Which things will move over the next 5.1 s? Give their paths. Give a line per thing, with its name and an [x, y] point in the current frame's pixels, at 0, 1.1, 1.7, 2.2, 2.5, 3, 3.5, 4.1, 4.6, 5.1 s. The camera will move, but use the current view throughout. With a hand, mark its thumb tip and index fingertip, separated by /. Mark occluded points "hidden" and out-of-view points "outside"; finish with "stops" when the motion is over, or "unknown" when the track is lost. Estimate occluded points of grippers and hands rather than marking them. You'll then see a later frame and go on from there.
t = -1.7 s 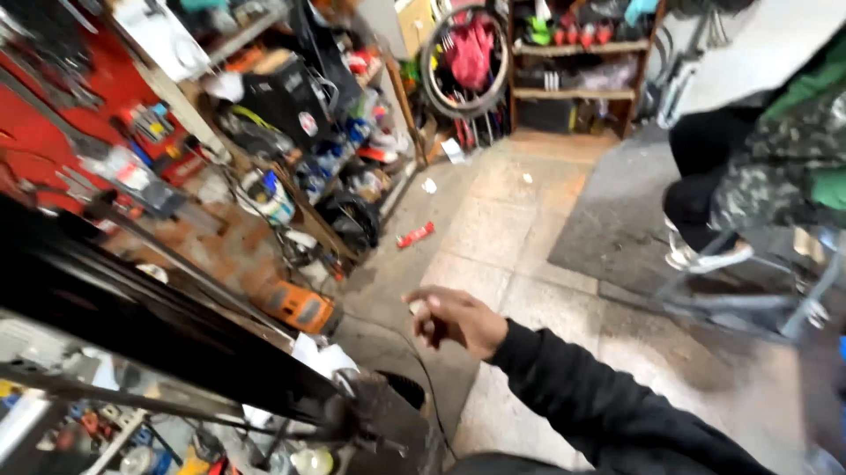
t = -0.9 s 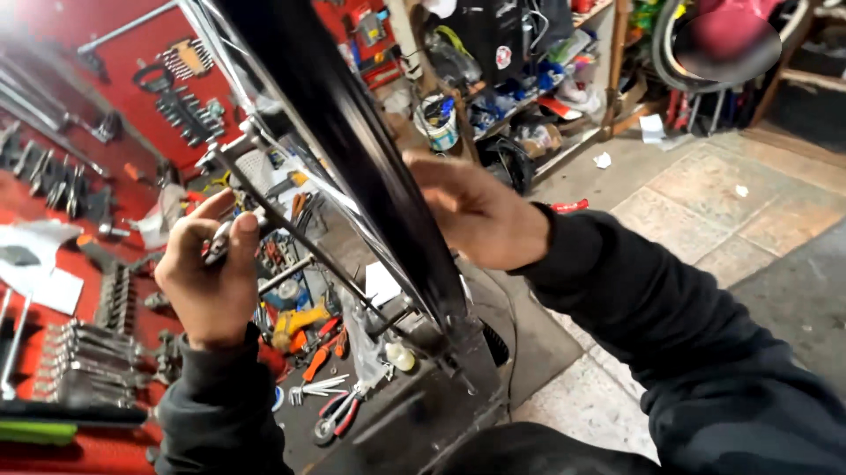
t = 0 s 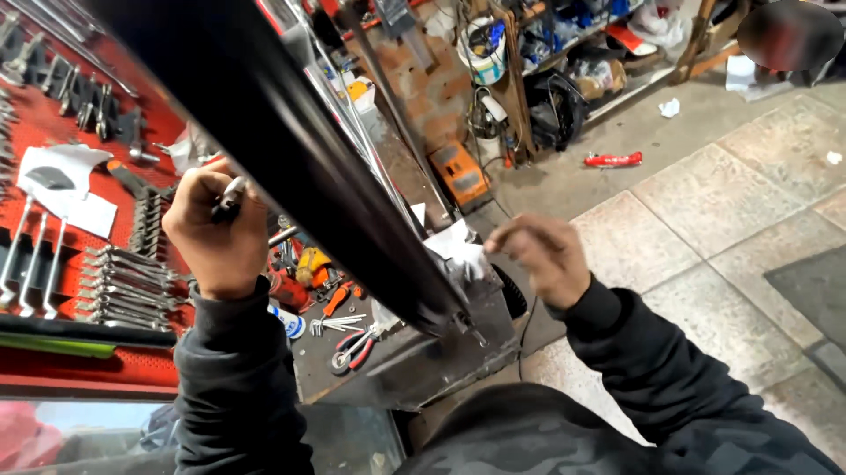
black spoked bicycle wheel: [284, 139] [480, 256] stops
round metal spoke wrench: [230, 197] [460, 362] [561, 402] [661, 440] [702, 452] [737, 410] [771, 369] [729, 412] [693, 414] [664, 413]
small crumpled white tissue: hidden [611, 346] outside outside [819, 466] outside outside [812, 437] [753, 440] [698, 424]
left hand: [253, 178]/[242, 195] [495, 381]/[502, 361] [589, 405]/[600, 383] [679, 448]/[674, 450] [730, 465]/[715, 469] [821, 420]/[822, 431] [776, 395]/[774, 379] [750, 439]/[738, 426] [721, 437]/[696, 425] [690, 436]/[667, 427]
right hand: [513, 240]/[497, 242] [598, 348]/[594, 339] outside/[661, 472] outside/[771, 460] outside outside [840, 399]/outside [815, 450]/[823, 429] [776, 471]/[776, 416] [709, 461]/[709, 413]

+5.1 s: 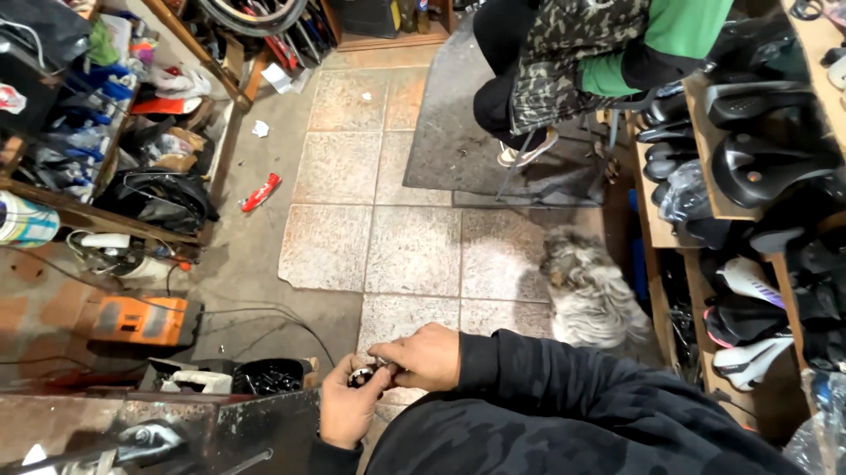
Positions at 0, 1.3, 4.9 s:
round metal spoke wrench: [362, 373] hidden [298, 418]
left hand: [387, 369]/[373, 379] outside [316, 402]/[315, 404]
right hand: [396, 381]/[371, 351] [342, 406]/[320, 382] [327, 442]/[297, 414]

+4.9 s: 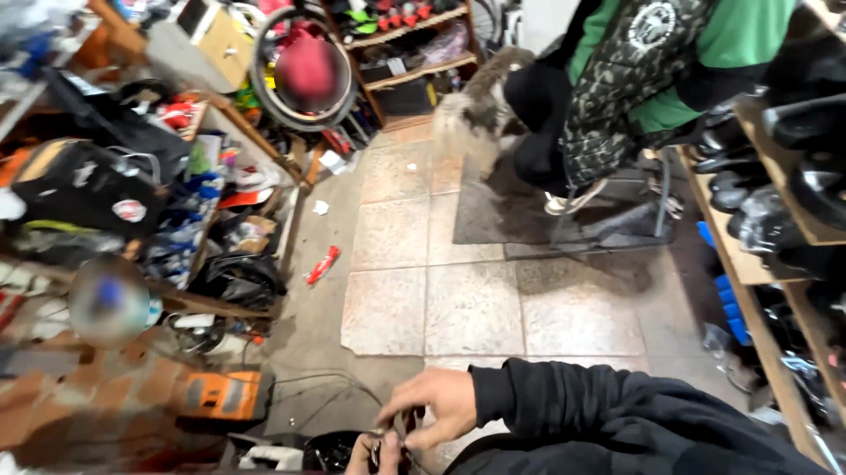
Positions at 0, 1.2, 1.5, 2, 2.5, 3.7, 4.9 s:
black spoked bicycle wheel: [59, 426] [59, 426] [59, 426] [59, 426] [59, 426] [59, 426] outside
round metal spoke wrench: [377, 446] [597, 327] [584, 300] [446, 322] [371, 445] hidden outside
left hand: [392, 429]/[391, 433] [590, 351]/[604, 338] [592, 323]/[581, 313] [471, 327]/[451, 332] [391, 435]/[379, 443] outside outside
right hand: [411, 441]/[381, 417] [603, 327]/[617, 310] [628, 316]/[640, 300] [480, 319]/[473, 305] [391, 415]/[375, 403] outside outside

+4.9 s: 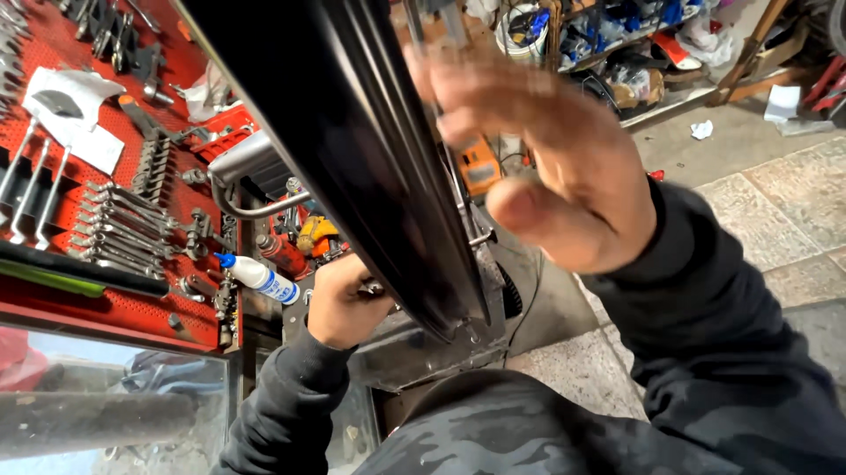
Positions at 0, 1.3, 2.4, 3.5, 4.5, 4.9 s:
black spoked bicycle wheel: [357, 145] [282, 164] [276, 177] [293, 149] [520, 142] [565, 145]
round metal spoke wrench: [370, 288] hidden hidden hidden [337, 295] [326, 308]
left hand: [397, 286]/[396, 274] [396, 303]/[393, 281] [385, 328]/[386, 309] [425, 283]/[429, 256] [361, 292]/[348, 287] [353, 306]/[329, 308]
right hand: [493, 212]/[446, 142] [480, 297]/[481, 304] [473, 311]/[478, 274] [488, 363]/[486, 303] [484, 203]/[472, 214] [448, 201]/[436, 191]

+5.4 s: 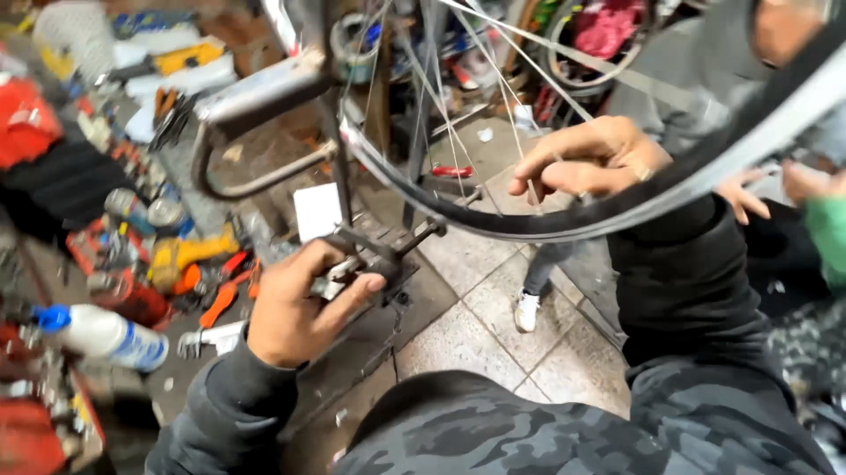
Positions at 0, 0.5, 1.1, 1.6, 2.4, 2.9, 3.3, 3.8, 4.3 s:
black spoked bicycle wheel: [555, 86] outside outside outside outside outside outside outside outside
round metal spoke wrench: [338, 277] outside outside outside outside outside outside outside outside
left hand: [372, 284]/[353, 264] [781, 67]/outside outside outside outside outside outside outside outside
right hand: [545, 177]/[519, 179] [791, 145]/outside outside outside outside outside outside outside outside

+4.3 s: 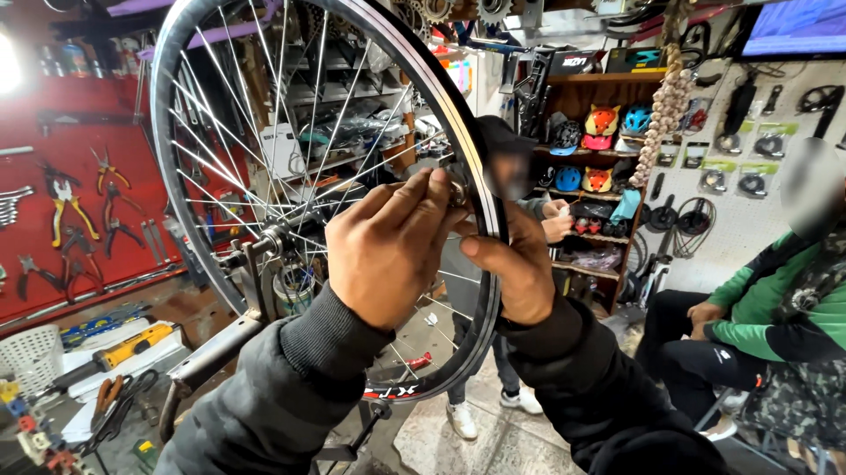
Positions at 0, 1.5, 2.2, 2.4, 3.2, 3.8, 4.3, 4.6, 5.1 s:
black spoked bicycle wheel: [328, 191] [325, 194] [346, 202] [366, 227] [349, 332] [351, 335] [361, 324] [330, 346] [288, 375]
round metal spoke wrench: [453, 193] [446, 175] [420, 202] [352, 230] outside outside outside outside outside
left hand: [452, 212]/[443, 169] [434, 180]/[439, 159] [423, 230]/[409, 208] [373, 264]/[344, 246] outside outside outside outside outside
right hand: [472, 243]/[459, 184] [468, 238]/[459, 173] [473, 250]/[443, 185] [504, 247]/[435, 233] [322, 416]/[302, 421] [357, 417]/[339, 425] [434, 387]/[420, 395] unknown

